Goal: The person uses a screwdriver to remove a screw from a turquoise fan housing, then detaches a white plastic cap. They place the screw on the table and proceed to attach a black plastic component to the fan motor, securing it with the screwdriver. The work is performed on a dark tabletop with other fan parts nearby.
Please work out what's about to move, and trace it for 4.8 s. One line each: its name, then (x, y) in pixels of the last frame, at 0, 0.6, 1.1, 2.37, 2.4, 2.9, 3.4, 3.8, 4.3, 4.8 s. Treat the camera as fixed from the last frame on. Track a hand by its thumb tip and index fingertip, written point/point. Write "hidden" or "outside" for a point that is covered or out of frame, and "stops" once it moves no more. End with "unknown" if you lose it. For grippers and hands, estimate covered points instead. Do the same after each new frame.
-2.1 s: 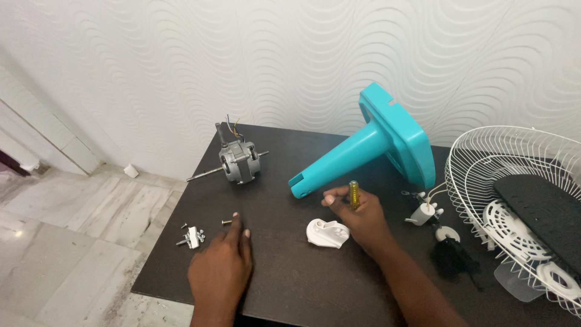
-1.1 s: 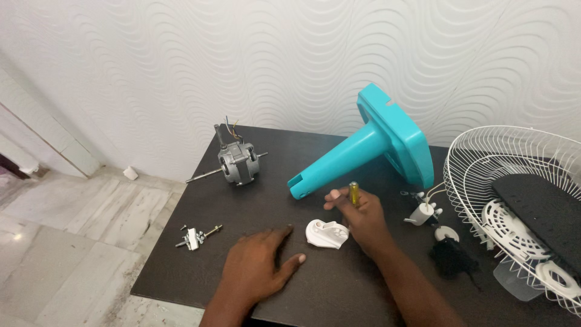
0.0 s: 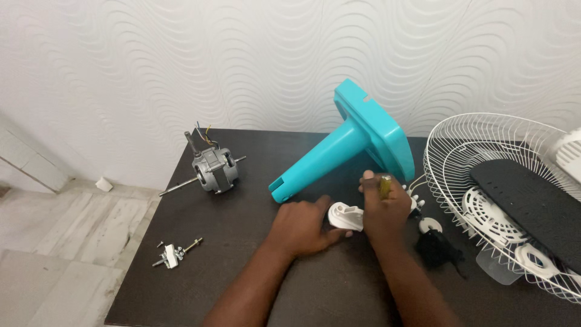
yellow-handled screwdriver: (385, 187) (366, 218) (320, 230) (336, 209) (337, 208) (341, 205) (343, 206) (337, 212) (327, 213) (315, 207)
white plastic cap: (347, 217) (347, 212) (371, 214) (391, 218) (391, 219) (397, 226) (391, 223) stops
left hand: (350, 236)/(327, 211) (343, 229)/(337, 202) (328, 226)/(319, 230) (334, 228)/(327, 218) (334, 229)/(327, 217) (334, 229)/(329, 210) (334, 213)/(326, 210) (324, 196)/(316, 176) (309, 188)/(288, 160) (308, 189)/(289, 161)
right hand: (367, 175)/(364, 185) (351, 214)/(356, 195) (303, 218)/(314, 204) (333, 195)/(344, 203) (334, 195)/(346, 202) (340, 195)/(355, 202) (337, 191)/(348, 201) (327, 194)/(336, 199) (315, 202)/(322, 203) (313, 204)/(315, 197)

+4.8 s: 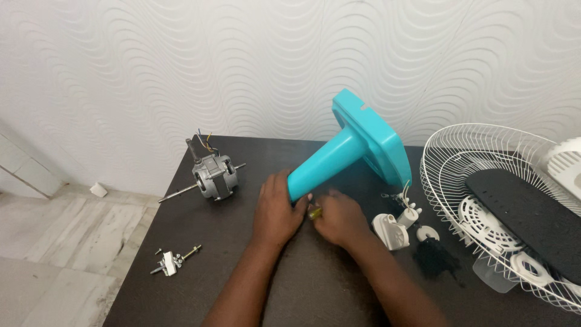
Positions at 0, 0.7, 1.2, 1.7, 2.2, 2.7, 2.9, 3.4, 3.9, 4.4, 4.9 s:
yellow-handled screwdriver: (316, 213) (319, 211) (327, 205) (330, 203) stops
turquoise fan stand housing: (352, 144) (345, 137) (335, 136) (337, 139) (350, 142) (353, 144) (354, 145) (356, 146) (357, 145) (368, 151) (369, 150)
left hand: (309, 196)/(291, 168) (305, 181)/(292, 173) (301, 176)/(288, 176) (300, 176)/(290, 174) (306, 182)/(297, 170) (305, 183)/(294, 174) (299, 180)/(285, 177) (297, 180)/(286, 177) (308, 205)/(294, 170) (304, 198)/(289, 168) (281, 178)/(271, 167)
right hand: (314, 211)/(316, 203) (313, 203)/(317, 197) (316, 196)/(324, 184) (320, 190)/(329, 178) (315, 185)/(331, 159) (315, 187)/(325, 160) (315, 187)/(326, 159) (315, 187)/(327, 159) (315, 186)/(325, 157) (316, 185)/(331, 158) (319, 185)/(336, 159)

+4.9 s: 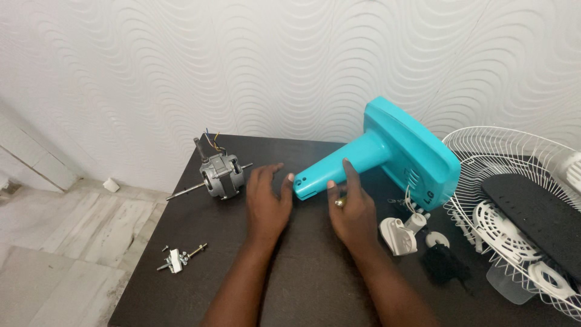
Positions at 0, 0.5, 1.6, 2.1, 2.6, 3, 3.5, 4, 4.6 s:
yellow-handled screwdriver: (340, 202) (339, 202) (314, 230) (306, 235) (284, 230) (277, 227) stops
grey metal fan motor: (221, 175) (221, 175) (222, 171) (249, 172) (250, 173) (252, 176) (259, 179) (256, 177) (254, 175)
left hand: (291, 177)/(280, 166) (288, 177)/(280, 166) (246, 169)/(194, 157) (274, 171)/(234, 165) (275, 175)/(238, 170) (262, 170)/(238, 170) (251, 168)/(237, 166) (229, 165)/(235, 178) (229, 169)/(237, 189)
right hand: (329, 184)/(347, 159) (328, 184)/(343, 168) (290, 220)/(298, 220) (282, 226)/(290, 226) (270, 226)/(285, 218) (266, 218)/(283, 214) (264, 217)/(278, 212) (264, 214)/(275, 192) (263, 210)/(277, 179)

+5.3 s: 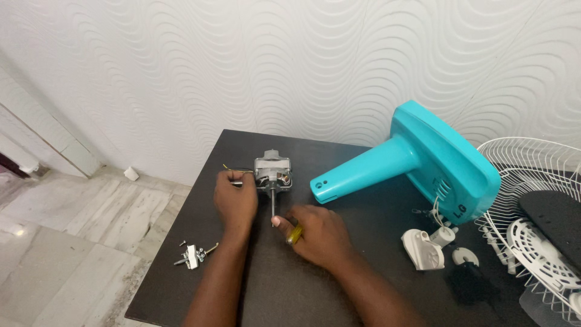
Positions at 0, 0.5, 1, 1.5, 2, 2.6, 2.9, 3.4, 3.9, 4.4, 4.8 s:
yellow-handled screwdriver: (296, 233) (292, 237) (291, 235) (296, 229) (297, 229) (301, 222) (301, 221) (299, 223) (312, 218) (312, 221) (298, 232)
grey metal fan motor: (273, 174) (275, 173) (271, 170) (270, 168) (271, 168) (272, 168) (272, 168) (270, 167) (261, 166) (251, 164) (254, 164)
left hand: (247, 173)/(239, 176) (249, 172)/(231, 170) (239, 175)/(236, 160) (244, 174)/(241, 175) (246, 174)/(243, 174) (249, 174)/(242, 168) (249, 174)/(245, 172) (261, 164)/(235, 148) (275, 172)/(241, 156) (270, 167)/(227, 170) (277, 168)/(234, 164)
right hand: (273, 221)/(292, 224) (270, 224)/(288, 224) (281, 219)/(290, 224) (288, 215)/(297, 214) (287, 211)/(299, 218) (293, 204)/(306, 214) (293, 204)/(304, 212) (294, 203)/(305, 207) (305, 190)/(311, 175) (298, 193)/(303, 182) (287, 212)/(288, 201)

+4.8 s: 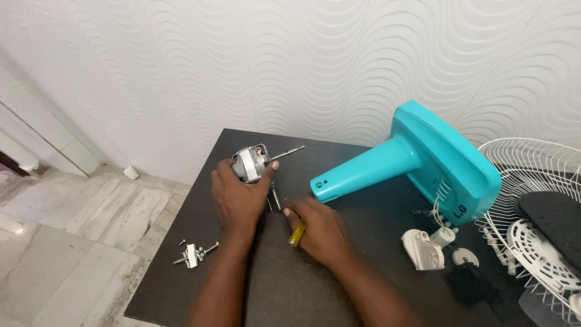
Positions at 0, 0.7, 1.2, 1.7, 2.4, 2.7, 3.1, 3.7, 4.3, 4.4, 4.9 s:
yellow-handled screwdriver: (298, 233) (297, 234) (299, 233) (298, 234) (297, 236) (312, 243) (346, 235) (356, 237) (368, 240) stops
grey metal fan motor: (253, 163) (257, 168) (248, 169) (254, 172) (268, 175) stops
left hand: (277, 168)/(233, 163) (266, 171)/(236, 168) (253, 161)/(222, 171) (249, 162)/(229, 173) (259, 166)/(241, 161) (273, 174)/(262, 164) (323, 209)/(317, 204) (343, 232)/(343, 223) (380, 275)/(375, 263) (395, 279)/(387, 269) (430, 299)/(422, 287)
right hand: (286, 212)/(288, 202) (287, 212)/(288, 199) (288, 212)/(290, 203) (287, 213)/(289, 204) (299, 227)/(297, 214) (318, 243)/(311, 229) (339, 238)/(338, 219) (345, 249)/(349, 222) (385, 291)/(388, 257) (399, 289)/(405, 266) (439, 294)/(444, 277)

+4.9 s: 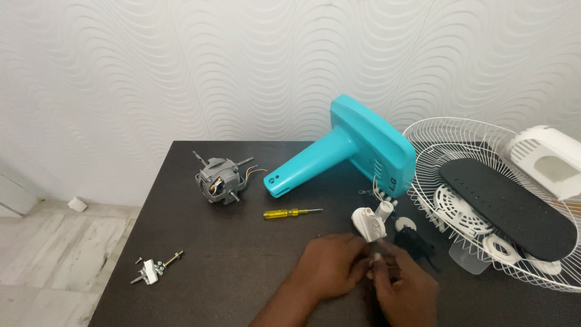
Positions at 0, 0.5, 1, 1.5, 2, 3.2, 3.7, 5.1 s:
black plastic gearbox component: (410, 243) (408, 246) (371, 260) (318, 245) (247, 219) (246, 206) (242, 206) (240, 203)
left hand: (368, 262)/(361, 254) (370, 262)/(370, 246) (367, 264)/(364, 248) (308, 247)/(295, 251) (240, 225)/(228, 233) (214, 202)/(211, 195) (238, 216)/(231, 200) (213, 203)/(208, 191)
right hand: (378, 258)/(382, 243) (403, 259)/(425, 248) (374, 270)/(388, 262) (317, 255)/(326, 238) (248, 226)/(254, 214) (247, 203)/(253, 198) (256, 194)/(250, 193) (249, 199)/(251, 198)

